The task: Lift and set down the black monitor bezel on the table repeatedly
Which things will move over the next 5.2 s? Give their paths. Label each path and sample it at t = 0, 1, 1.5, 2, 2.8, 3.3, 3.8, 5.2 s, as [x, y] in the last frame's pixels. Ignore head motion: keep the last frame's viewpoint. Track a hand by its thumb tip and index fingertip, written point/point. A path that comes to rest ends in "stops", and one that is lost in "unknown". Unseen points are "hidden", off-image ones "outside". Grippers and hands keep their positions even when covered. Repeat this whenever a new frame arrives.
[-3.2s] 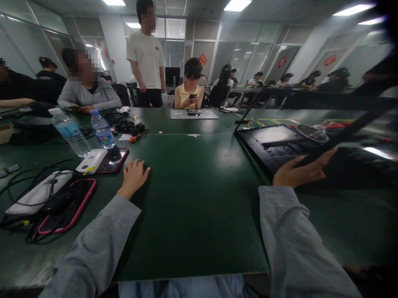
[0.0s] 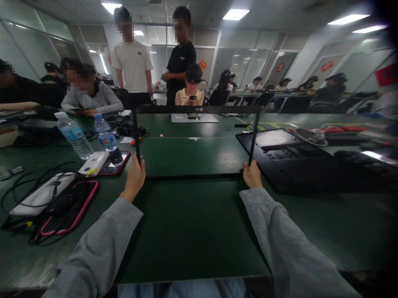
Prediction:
black monitor bezel frame: [195, 142] [191, 157] [199, 138] [200, 139] [201, 140] [201, 140] [195, 148] [194, 160]

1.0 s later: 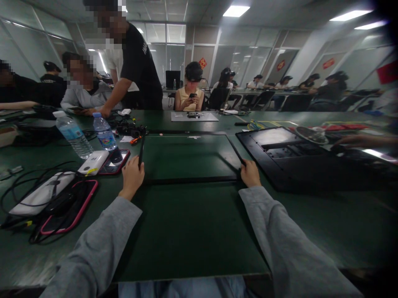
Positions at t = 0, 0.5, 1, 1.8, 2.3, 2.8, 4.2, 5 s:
black monitor bezel frame: [190, 156] [198, 137] [200, 138] [201, 138] [200, 139] [194, 147] [194, 159] [192, 165]
left hand: [142, 164]/[141, 157] [142, 158]/[134, 149] [141, 159]/[134, 150] [142, 159]/[135, 150] [143, 160]/[136, 150] [143, 161]/[140, 151] [145, 166]/[144, 160] [146, 169]/[144, 166]
right hand: [242, 165]/[241, 159] [249, 160]/[253, 153] [251, 159]/[256, 153] [250, 160]/[255, 154] [249, 160]/[255, 154] [248, 161]/[250, 155] [244, 164]/[244, 160] [242, 167]/[242, 164]

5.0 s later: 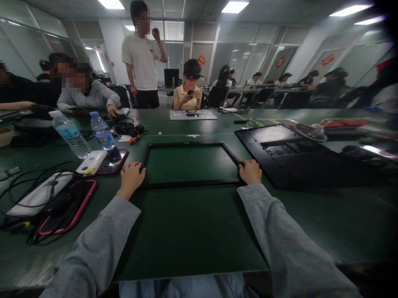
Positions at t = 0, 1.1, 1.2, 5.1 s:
black monitor bezel frame: [191, 164] [191, 163] [191, 163] [189, 98]
left hand: [144, 168]/[143, 165] [152, 169]/[150, 162] [156, 170]/[154, 164] [146, 155]/[145, 155]

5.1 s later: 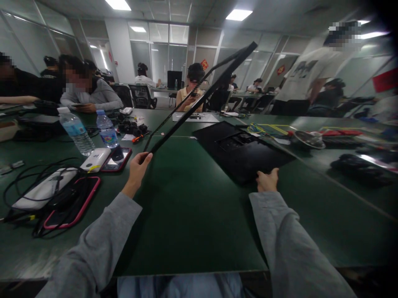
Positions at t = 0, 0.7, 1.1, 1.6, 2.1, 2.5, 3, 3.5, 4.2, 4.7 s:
black monitor bezel frame: [196, 101] [207, 142] [203, 147] [193, 154] [194, 155] [194, 155] [193, 155] [194, 156] [192, 157] [192, 162]
left hand: [151, 155]/[149, 154] [163, 164]/[159, 161] [163, 169]/[159, 163] [157, 176]/[153, 171] [146, 162]/[143, 156] [143, 164]/[141, 161] [142, 166]/[140, 162] [143, 167]/[140, 163] [144, 163]/[140, 162] [143, 163]/[137, 164]

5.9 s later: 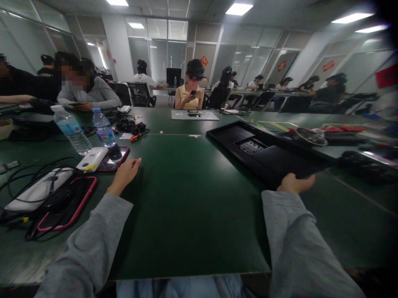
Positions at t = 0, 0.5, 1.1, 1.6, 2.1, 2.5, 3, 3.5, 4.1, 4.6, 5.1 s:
black monitor bezel frame: hidden hidden [265, 128] [203, 136] [200, 144] [191, 143] [208, 143] [205, 139] [208, 138] [196, 143] [193, 160]
left hand: [140, 160]/[139, 163] [140, 160]/[140, 163] [139, 159]/[138, 159] [139, 154]/[128, 145] [141, 158]/[140, 154] [134, 155]/[136, 157] [143, 157]/[140, 155] [143, 157]/[140, 154] [142, 155]/[138, 149] [140, 156]/[138, 153] [142, 164]/[140, 165]

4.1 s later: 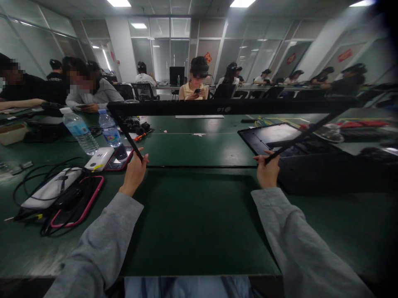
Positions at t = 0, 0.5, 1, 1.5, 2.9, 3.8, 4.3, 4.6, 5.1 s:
black monitor bezel frame: [213, 137] [200, 142] [198, 159] [200, 161] [204, 117] [206, 105] [213, 135] [207, 147] [199, 151]
black monitor back cover: [298, 155] [298, 155] [298, 155] [298, 155] [298, 155] [247, 149] [199, 156] stops
left hand: [147, 155]/[143, 148] [145, 156]/[143, 153] [146, 164]/[145, 165] [161, 168]/[161, 163] [159, 159]/[157, 157] [155, 156]/[152, 153] [163, 163]/[159, 159] [167, 168]/[163, 163] [160, 173]/[157, 169]
right hand: [261, 157]/[265, 151] [256, 158]/[260, 152] [247, 166]/[249, 162] [251, 166]/[251, 161] unknown

